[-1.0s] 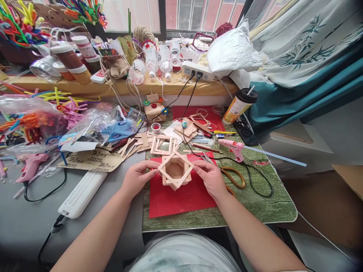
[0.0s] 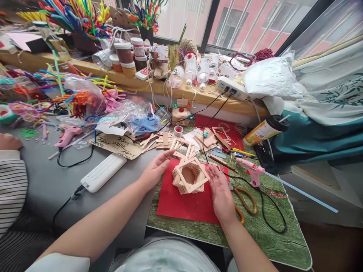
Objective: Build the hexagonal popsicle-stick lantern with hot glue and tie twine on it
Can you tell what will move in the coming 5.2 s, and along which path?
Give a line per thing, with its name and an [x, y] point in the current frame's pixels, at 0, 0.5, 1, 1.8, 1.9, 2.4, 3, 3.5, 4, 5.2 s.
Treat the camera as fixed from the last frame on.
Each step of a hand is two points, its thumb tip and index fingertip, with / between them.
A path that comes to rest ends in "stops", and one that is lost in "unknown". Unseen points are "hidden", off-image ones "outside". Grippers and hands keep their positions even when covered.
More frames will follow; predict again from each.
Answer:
left hand: [172, 161]/[176, 153] [178, 158]/[183, 153] [180, 159]/[186, 155] [182, 163]/[186, 157] [182, 163]/[186, 157] [182, 164]/[186, 159] [183, 163]/[187, 158] [181, 161]/[186, 157] [182, 164]/[187, 156] [180, 161]/[187, 157]
right hand: [215, 179]/[212, 167] [212, 170]/[206, 158] [209, 171]/[202, 160] [207, 171]/[202, 162] [207, 171]/[201, 162] [206, 171]/[200, 163] [207, 171]/[200, 163] [211, 171]/[202, 163] [211, 174]/[204, 162] [208, 173]/[202, 163]

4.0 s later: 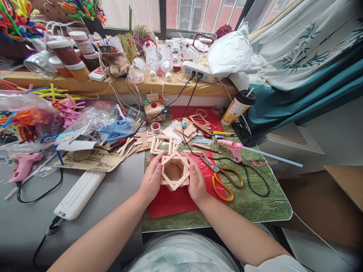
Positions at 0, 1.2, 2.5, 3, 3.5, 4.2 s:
left hand: [161, 163]/[167, 153] [158, 160]/[167, 154] [160, 160]/[168, 157] [163, 162]/[169, 159] [152, 156]/[159, 154] [155, 150]/[152, 149]

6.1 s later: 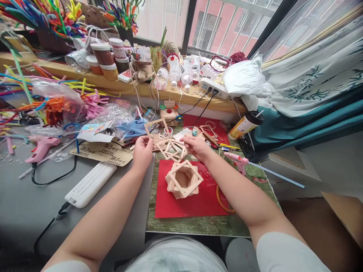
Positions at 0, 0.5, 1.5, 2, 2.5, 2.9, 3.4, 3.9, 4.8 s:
square popsicle-stick frame: [157, 131] [155, 128] [131, 120] [167, 134] [187, 162] [188, 176] stops
left hand: [154, 138]/[151, 139] [157, 138]/[153, 140] [132, 136]/[127, 132] [158, 145]/[152, 129] [176, 169]/[177, 147] [175, 191]/[183, 156] [176, 191]/[185, 161] stops
right hand: [182, 137]/[181, 140] [179, 144]/[178, 136] [184, 130]/[185, 131] [192, 132]/[199, 112] [199, 179]/[203, 149] [199, 194]/[203, 167] [196, 193]/[199, 164] [195, 194]/[198, 165] [196, 197]/[199, 166]

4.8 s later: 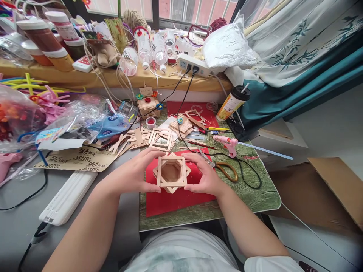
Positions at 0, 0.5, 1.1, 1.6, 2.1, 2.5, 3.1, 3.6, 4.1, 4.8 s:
square popsicle-stick frame: [172, 172] [172, 171] [172, 164] [172, 172] [172, 171] [171, 172] [186, 164] [174, 169] stops
left hand: [162, 191]/[167, 156] [162, 190]/[167, 155] [156, 174]/[160, 152] [161, 192]/[166, 156] [162, 188]/[168, 156] [162, 190]/[168, 157] [157, 189]/[157, 145] [161, 190]/[163, 150] [163, 190]/[166, 155] [164, 188]/[168, 156]
right hand: [184, 190]/[184, 157] [184, 189]/[183, 156] [187, 175]/[187, 152] [185, 190]/[186, 156] [185, 190]/[185, 157] [183, 189]/[185, 159] [200, 180]/[203, 152] [186, 184]/[190, 155] [183, 187]/[185, 155] [183, 187]/[185, 156]

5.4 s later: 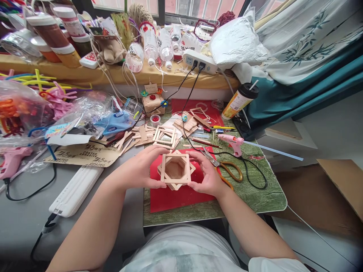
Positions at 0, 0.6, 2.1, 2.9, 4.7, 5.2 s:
pink hot glue gun: [234, 142] [234, 142] [248, 143] hidden [208, 156] [221, 155]
right hand: [187, 185]/[190, 154] [187, 185]/[190, 154] [236, 147]/[232, 141] unknown

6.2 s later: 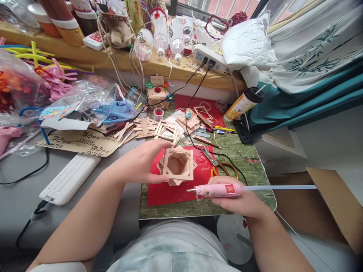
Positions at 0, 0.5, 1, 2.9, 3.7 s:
square popsicle-stick frame: [178, 164] [179, 164] [180, 162] [178, 151] [181, 161]
pink hot glue gun: [220, 191] [218, 190] [220, 191] hidden [238, 145]
left hand: [170, 179]/[174, 147] [170, 180]/[174, 147] [170, 177]/[174, 146] [167, 168]/[166, 136] [168, 175]/[172, 143]

